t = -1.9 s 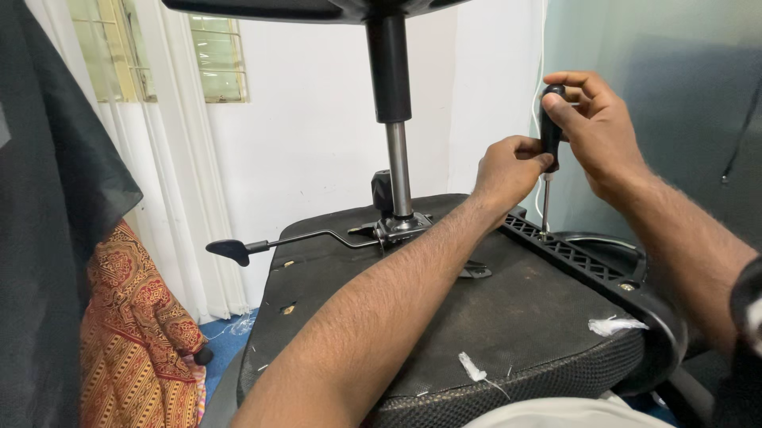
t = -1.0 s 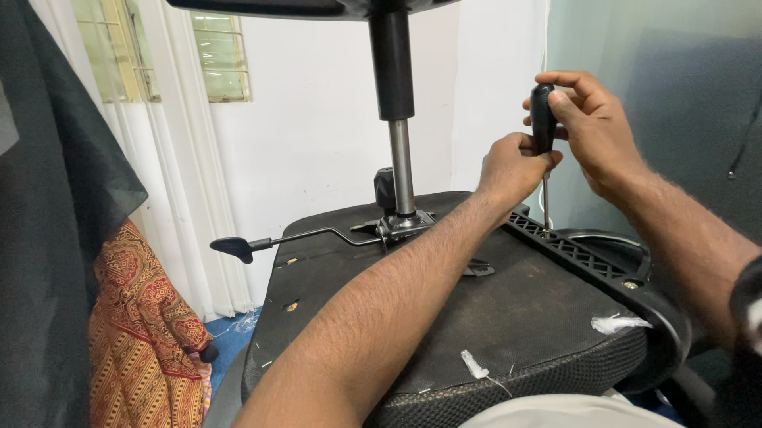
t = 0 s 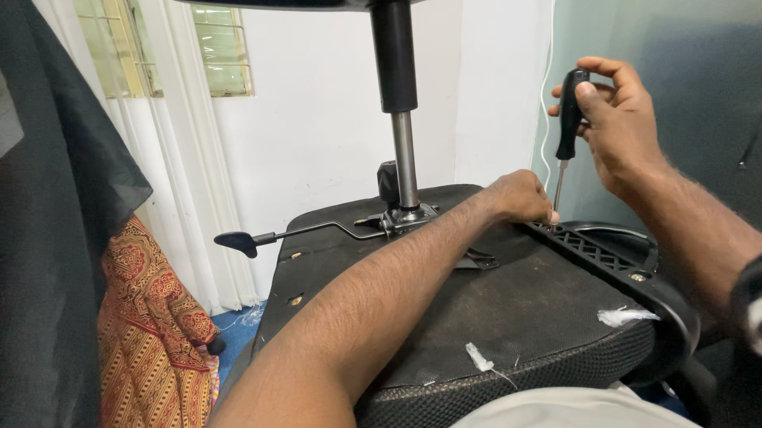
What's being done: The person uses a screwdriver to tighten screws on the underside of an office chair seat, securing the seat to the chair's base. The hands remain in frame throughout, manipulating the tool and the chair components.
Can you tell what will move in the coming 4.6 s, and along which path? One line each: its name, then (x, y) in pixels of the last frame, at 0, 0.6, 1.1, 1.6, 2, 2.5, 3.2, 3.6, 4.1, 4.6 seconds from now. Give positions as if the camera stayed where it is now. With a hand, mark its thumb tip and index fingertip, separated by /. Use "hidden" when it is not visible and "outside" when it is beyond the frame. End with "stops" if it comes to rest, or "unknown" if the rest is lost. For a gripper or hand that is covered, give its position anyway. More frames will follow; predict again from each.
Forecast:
black-handled screwdriver: (567, 145) (588, 128) (611, 148) (656, 160) (674, 173) (674, 170) (658, 180) stops
brass screw: (552, 226) hidden hidden hidden hidden hidden (442, 287) (442, 287) hidden hidden
left hand: (556, 220)/(541, 213) (546, 207)/(533, 211) (453, 263)/(446, 268) (464, 253)/(457, 251) (601, 137)/(594, 146) (667, 159)/(643, 155) (689, 143)/(669, 160) (687, 155)/(654, 168) (691, 141)/(656, 144) (681, 120)/(666, 119)
right hand: (586, 90)/(584, 68) (632, 72)/(642, 47) (647, 86)/(656, 67) (668, 95)/(688, 63) (692, 110)/(702, 73) (693, 110)/(703, 66) (682, 94)/(682, 72) (676, 96)/(691, 75) (695, 88)/(683, 77) (697, 84)/(689, 78)

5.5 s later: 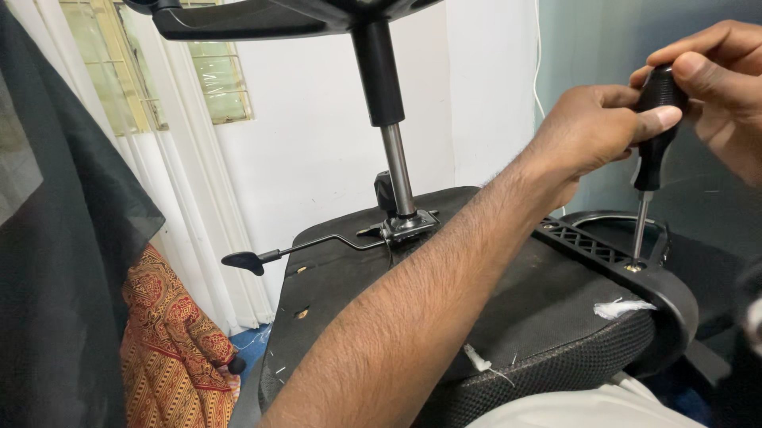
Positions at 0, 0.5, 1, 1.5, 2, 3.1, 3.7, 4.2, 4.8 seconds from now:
left hand: (671, 117)/(645, 108) (683, 125)/(649, 129) (682, 132)/(632, 133) (671, 130)/(646, 130) (656, 117)/(648, 122) (663, 125)/(639, 118) (659, 121)/(644, 122) (677, 133)/(640, 136) (672, 131)/(662, 137)
right hand: (679, 61)/(655, 65) (653, 80)/(649, 63) (659, 81)/(656, 65) (681, 70)/(649, 65) (665, 78)/(642, 69) (652, 79)/(653, 65) (682, 66)/(649, 67) (654, 77)/(660, 66) (686, 65)/(660, 62)

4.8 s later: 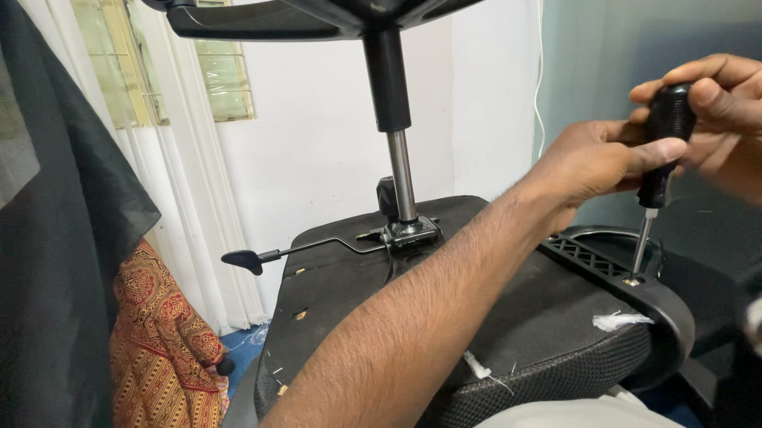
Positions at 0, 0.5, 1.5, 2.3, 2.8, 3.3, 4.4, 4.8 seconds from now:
left hand: (671, 147)/(660, 153) (690, 147)/(659, 164) (685, 148)/(653, 146) (685, 170)/(652, 152) (694, 162)/(648, 161) (690, 159)/(650, 164) (668, 142)/(642, 133) (678, 144)/(647, 138)
right hand: (687, 84)/(662, 80) (662, 92)/(658, 80) (670, 91)/(658, 78) (699, 89)/(660, 73) (669, 96)/(656, 77) (661, 99)/(666, 75) (692, 84)/(674, 75) (666, 86)/(677, 79)

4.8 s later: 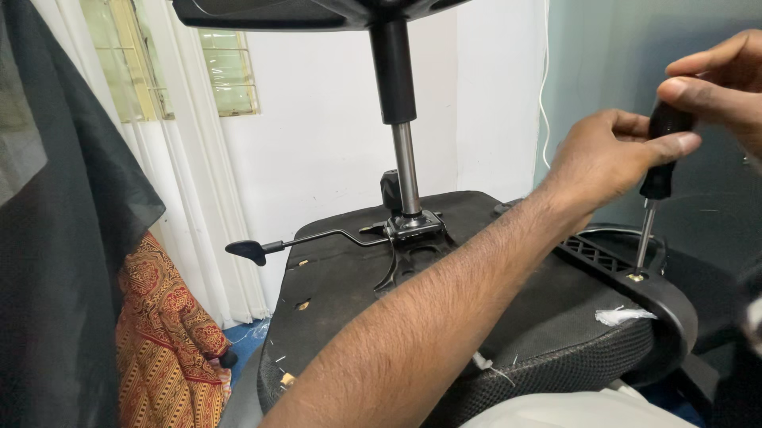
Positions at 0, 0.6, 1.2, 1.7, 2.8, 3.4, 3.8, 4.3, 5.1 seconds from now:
left hand: (684, 143)/(652, 137) (693, 141)/(665, 137) (699, 131)/(690, 147) (709, 136)/(681, 160) (680, 145)/(658, 147) (676, 140)/(657, 145) (680, 139)/(652, 145) (697, 143)/(654, 151) (689, 135)/(669, 148)
right hand: (673, 84)/(683, 78) (708, 77)/(682, 72) (704, 87)/(682, 70) (679, 80)/(684, 76) (693, 82)/(667, 74) (688, 80)/(667, 76) (677, 81)/(674, 74) (663, 90)/(666, 73) (680, 82)/(670, 68)

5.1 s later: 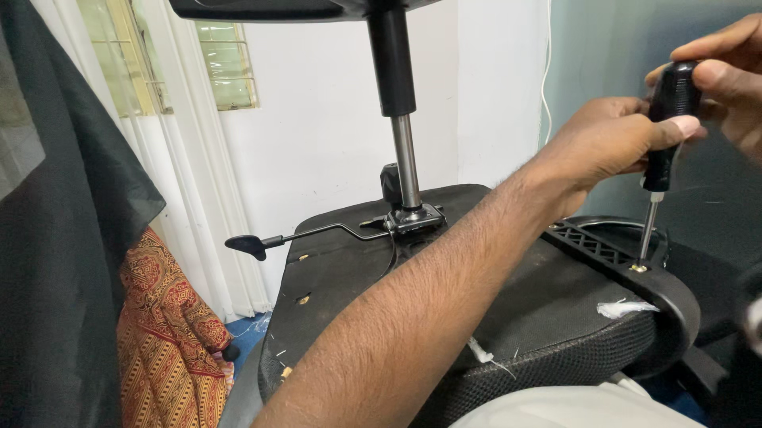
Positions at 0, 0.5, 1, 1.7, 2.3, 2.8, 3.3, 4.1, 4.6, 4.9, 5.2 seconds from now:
left hand: (700, 125)/(678, 139) (703, 122)/(672, 129) (700, 126)/(669, 143) (683, 137)/(654, 125) (693, 134)/(657, 128) (677, 127)/(654, 115) (702, 126)/(664, 124) (684, 136)/(642, 133) (670, 132)/(658, 138) (679, 128)/(641, 133) (655, 129)/(637, 126)
right hand: (692, 70)/(681, 55) (701, 60)/(684, 59) (690, 67)/(675, 59) (705, 66)/(679, 62) (706, 62)/(674, 59) (705, 61)/(682, 58) (697, 67)/(681, 60) (689, 76)/(665, 67) (680, 72)/(652, 66) (661, 78)/(657, 71) (684, 71)/(662, 72)

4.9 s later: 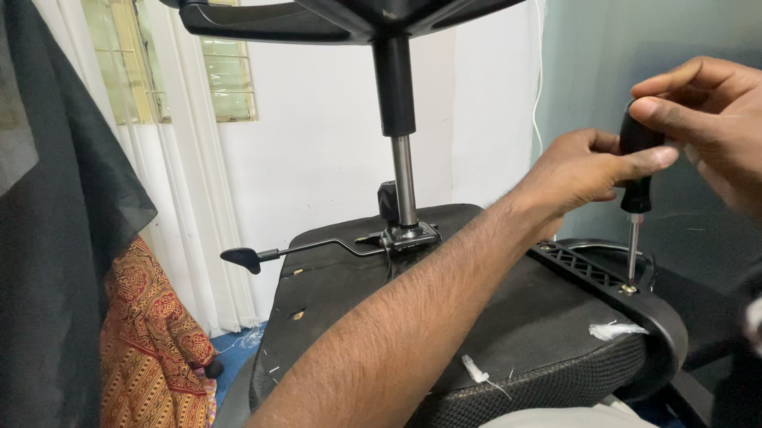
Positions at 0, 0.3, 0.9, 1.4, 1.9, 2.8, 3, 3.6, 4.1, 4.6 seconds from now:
left hand: (662, 153)/(627, 155) (640, 153)/(623, 149) (626, 131)/(612, 130) (632, 143)/(616, 131) (643, 146)/(616, 143) (646, 139)/(632, 149) (651, 150)/(627, 149) (650, 151)/(628, 152) (651, 144)/(638, 157) (650, 142)/(639, 148)
right hand: (646, 106)/(641, 99) (666, 100)/(646, 100) (659, 104)/(633, 99) (648, 111)/(637, 99) (647, 108)/(642, 94) (655, 110)/(644, 98) (662, 99)/(639, 97) stops

